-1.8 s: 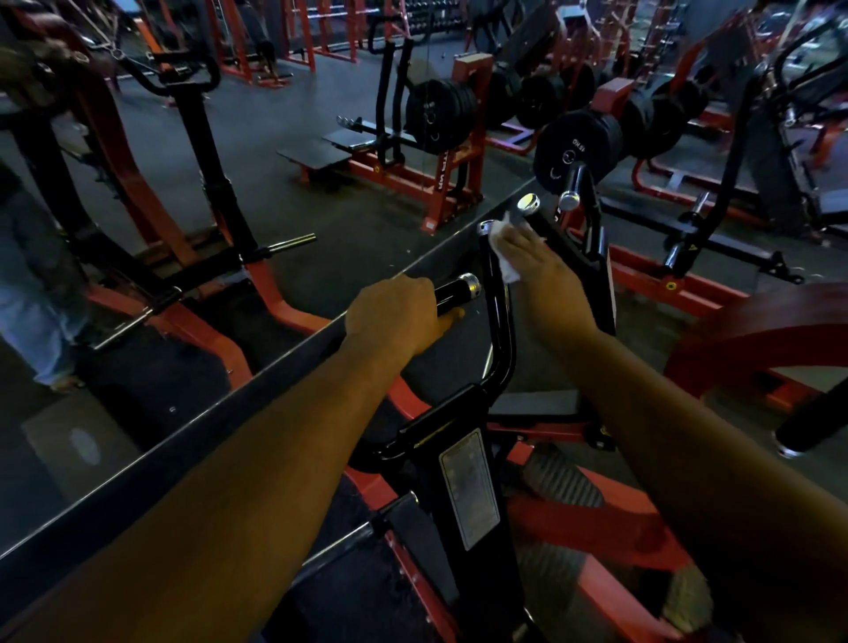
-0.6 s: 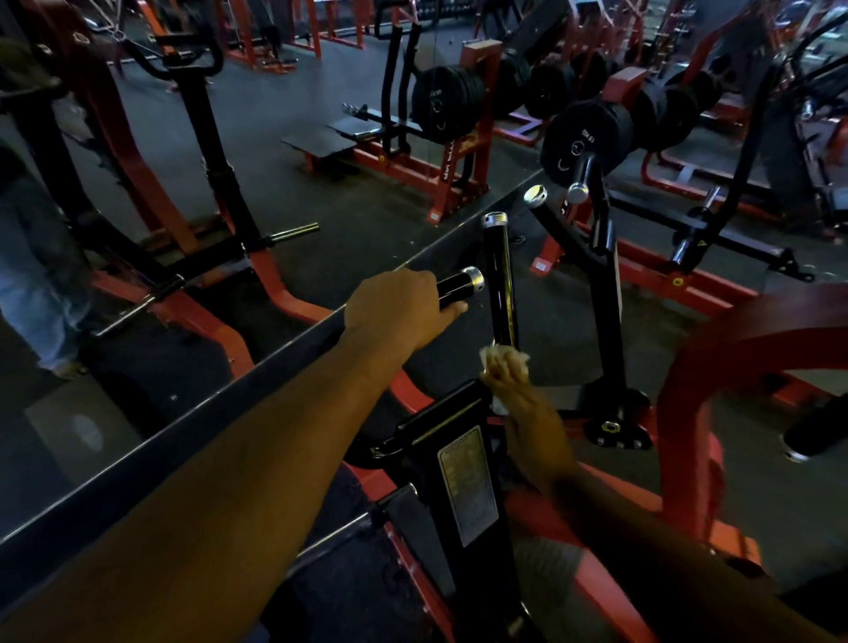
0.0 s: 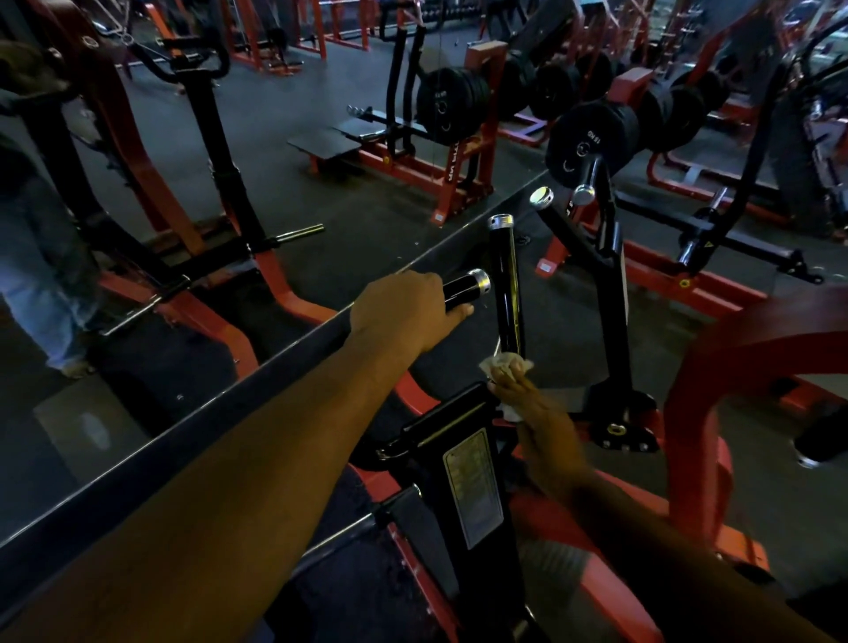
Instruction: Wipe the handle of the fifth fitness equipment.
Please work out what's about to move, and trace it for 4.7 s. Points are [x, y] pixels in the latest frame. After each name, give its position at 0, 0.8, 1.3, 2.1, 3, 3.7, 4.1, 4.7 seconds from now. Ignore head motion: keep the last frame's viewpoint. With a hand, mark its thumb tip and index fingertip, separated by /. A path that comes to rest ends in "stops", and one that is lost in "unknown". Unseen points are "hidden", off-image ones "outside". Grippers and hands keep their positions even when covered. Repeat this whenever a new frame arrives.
white cleaning wipe: [505, 367] [527, 332] [535, 263] [494, 331] [504, 352] [376, 322] [420, 305] [381, 472]
left hand: [470, 302]/[427, 292] [471, 302]/[427, 296] [470, 301]/[427, 296] [470, 302]/[428, 299] [449, 310]/[422, 293] [345, 407]/[316, 331] [335, 410]/[317, 335] [327, 399]/[327, 335]
right hand: [510, 406]/[490, 381] [527, 353]/[524, 327] [540, 253]/[526, 253] [518, 324]/[493, 330] [517, 383]/[487, 354] [390, 358]/[356, 314] [403, 324]/[392, 292] [397, 502]/[365, 466]

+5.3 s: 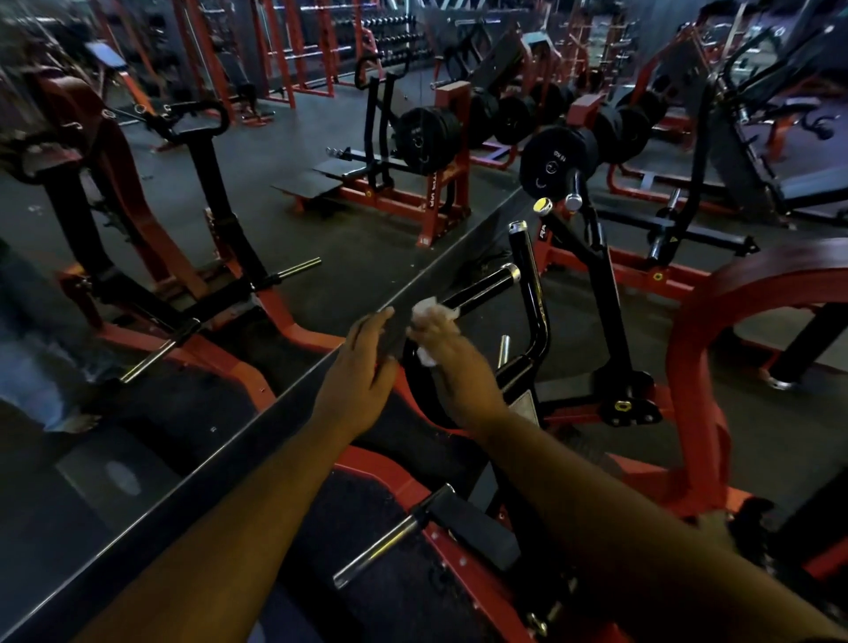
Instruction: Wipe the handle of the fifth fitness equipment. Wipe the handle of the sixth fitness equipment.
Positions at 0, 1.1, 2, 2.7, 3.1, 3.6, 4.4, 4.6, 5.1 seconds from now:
white cleaning wipe: [432, 322] [450, 411] [544, 480] outside outside outside outside outside outside
left hand: [392, 359]/[389, 310] [434, 351]/[425, 310] [482, 431]/[493, 370] outside outside outside outside outside outside
right hand: [431, 353]/[414, 325] [456, 430]/[443, 398] [548, 498]/[535, 469] outside outside outside outside outside outside

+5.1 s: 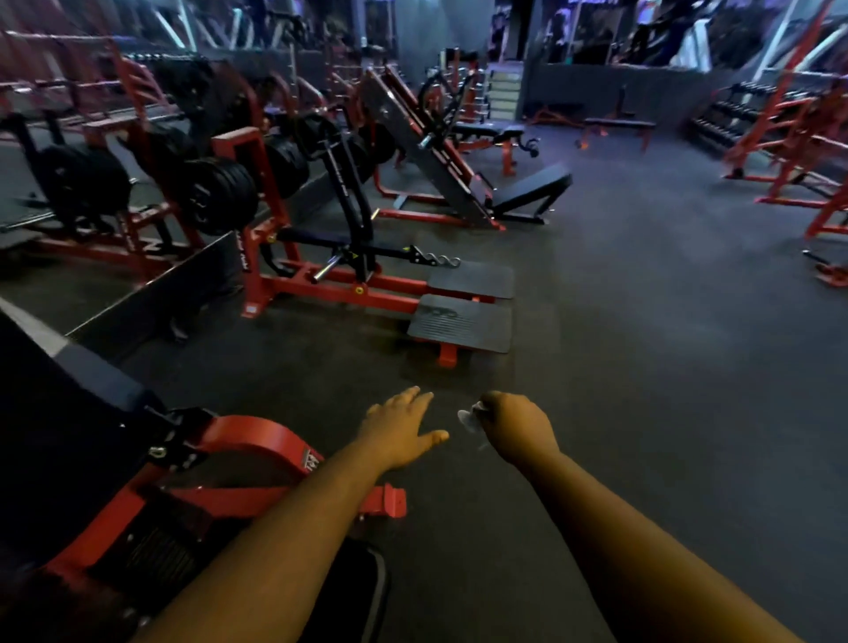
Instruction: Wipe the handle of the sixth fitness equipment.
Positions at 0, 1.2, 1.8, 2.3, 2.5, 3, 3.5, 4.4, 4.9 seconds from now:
white cleaning wipe: [470, 419] [339, 291] [246, 265] [207, 247] [184, 241] [43, 232] outside outside outside
left hand: [445, 431]/[427, 387] [328, 302]/[302, 292] [243, 284]/[210, 285] [202, 264]/[168, 269] [180, 262]/[145, 267] [51, 260]/[2, 265] outside outside outside
right hand: [465, 410]/[479, 419] [338, 281]/[338, 281] [247, 261]/[241, 258] [207, 244]/[201, 244] [181, 236]/[176, 238] [54, 229]/[34, 228] outside outside outside

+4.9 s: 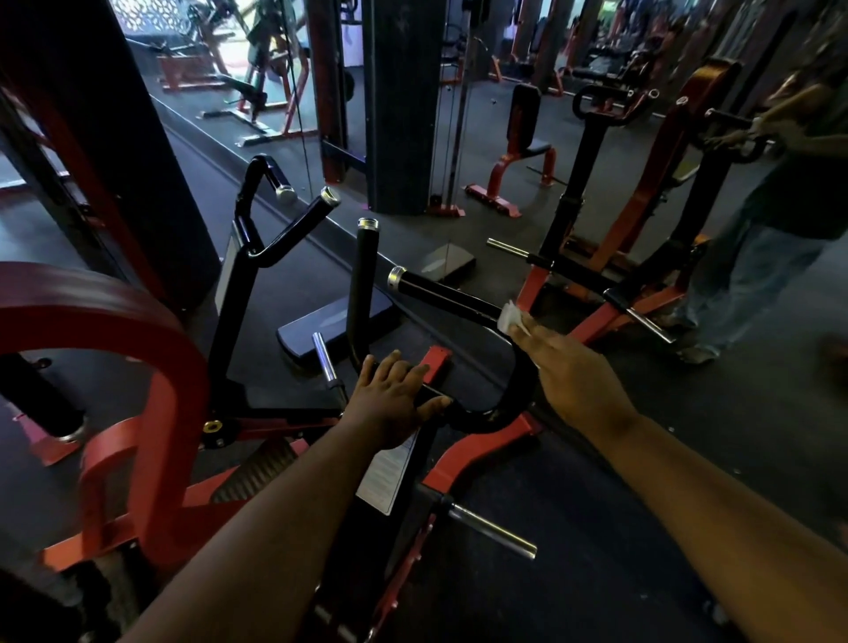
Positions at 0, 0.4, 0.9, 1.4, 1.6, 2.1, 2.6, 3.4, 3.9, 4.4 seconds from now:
white cleaning wipe: [511, 320] [500, 326] [496, 399] [513, 337] [509, 408] [521, 343] [500, 401] [406, 355] [364, 220] [358, 215]
left hand: [443, 396]/[425, 360] [443, 396]/[424, 361] [443, 397]/[423, 363] [443, 396]/[424, 364] [444, 396]/[424, 364] [443, 396]/[423, 366] [443, 396]/[423, 366] [370, 383]/[363, 333] [373, 402]/[376, 356] [378, 405]/[376, 355]
right hand: [537, 360]/[514, 325] [531, 374]/[498, 337] [490, 452]/[463, 422] [554, 385]/[518, 346] [503, 453]/[473, 422] [549, 368]/[525, 334] [514, 435]/[489, 402] [422, 359]/[406, 333] [359, 245]/[344, 221] [362, 240]/[338, 219]

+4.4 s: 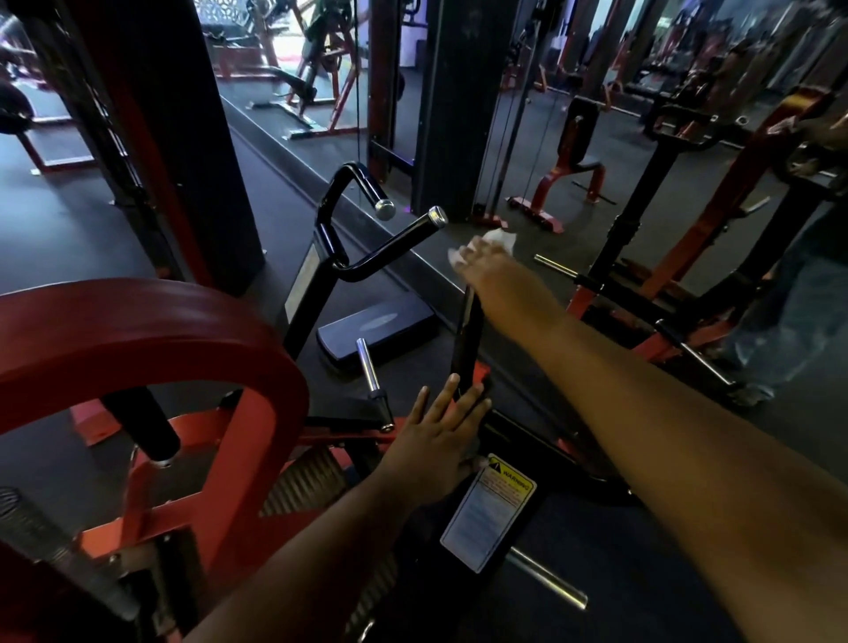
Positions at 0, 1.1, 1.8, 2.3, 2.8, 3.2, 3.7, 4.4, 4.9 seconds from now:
white cleaning wipe: [485, 247] [445, 379] [456, 398] [461, 396] [467, 297] [445, 346] [461, 341] [480, 288] [477, 258]
left hand: [485, 456]/[484, 398] [505, 483]/[488, 413] [520, 527]/[511, 448] [517, 518]/[510, 441] [517, 513]/[514, 440] [517, 514]/[513, 437] [521, 512]/[515, 437] stops
right hand: [487, 274]/[460, 248] [463, 385]/[432, 378] [476, 404]/[448, 406] [476, 400]/[450, 408] [469, 332]/[451, 304] [486, 350]/[443, 333] [479, 373]/[453, 356] [481, 329]/[474, 332] [472, 285]/[463, 276]

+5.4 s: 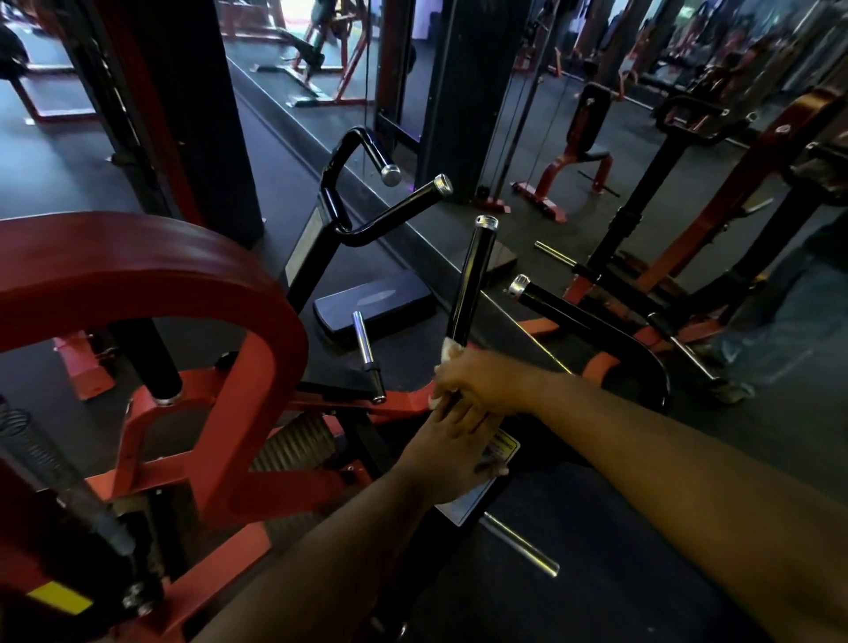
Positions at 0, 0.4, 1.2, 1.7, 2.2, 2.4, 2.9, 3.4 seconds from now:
white cleaning wipe: [447, 363] [450, 264] [442, 339] [521, 279] [625, 341] [645, 406] [596, 425] [690, 445]
left hand: [503, 464]/[498, 400] [505, 467]/[504, 396] [509, 471]/[504, 399] [513, 457]/[509, 391] [526, 449]/[519, 387] [525, 451]/[517, 387] [525, 449]/[517, 387] [529, 449]/[523, 383]
right hand: [460, 386]/[444, 386] [474, 273]/[464, 238] [477, 351]/[444, 324] [560, 315]/[531, 279] [641, 387]/[618, 349] [651, 459]/[630, 414] [618, 459]/[598, 418] [721, 468]/[731, 422]

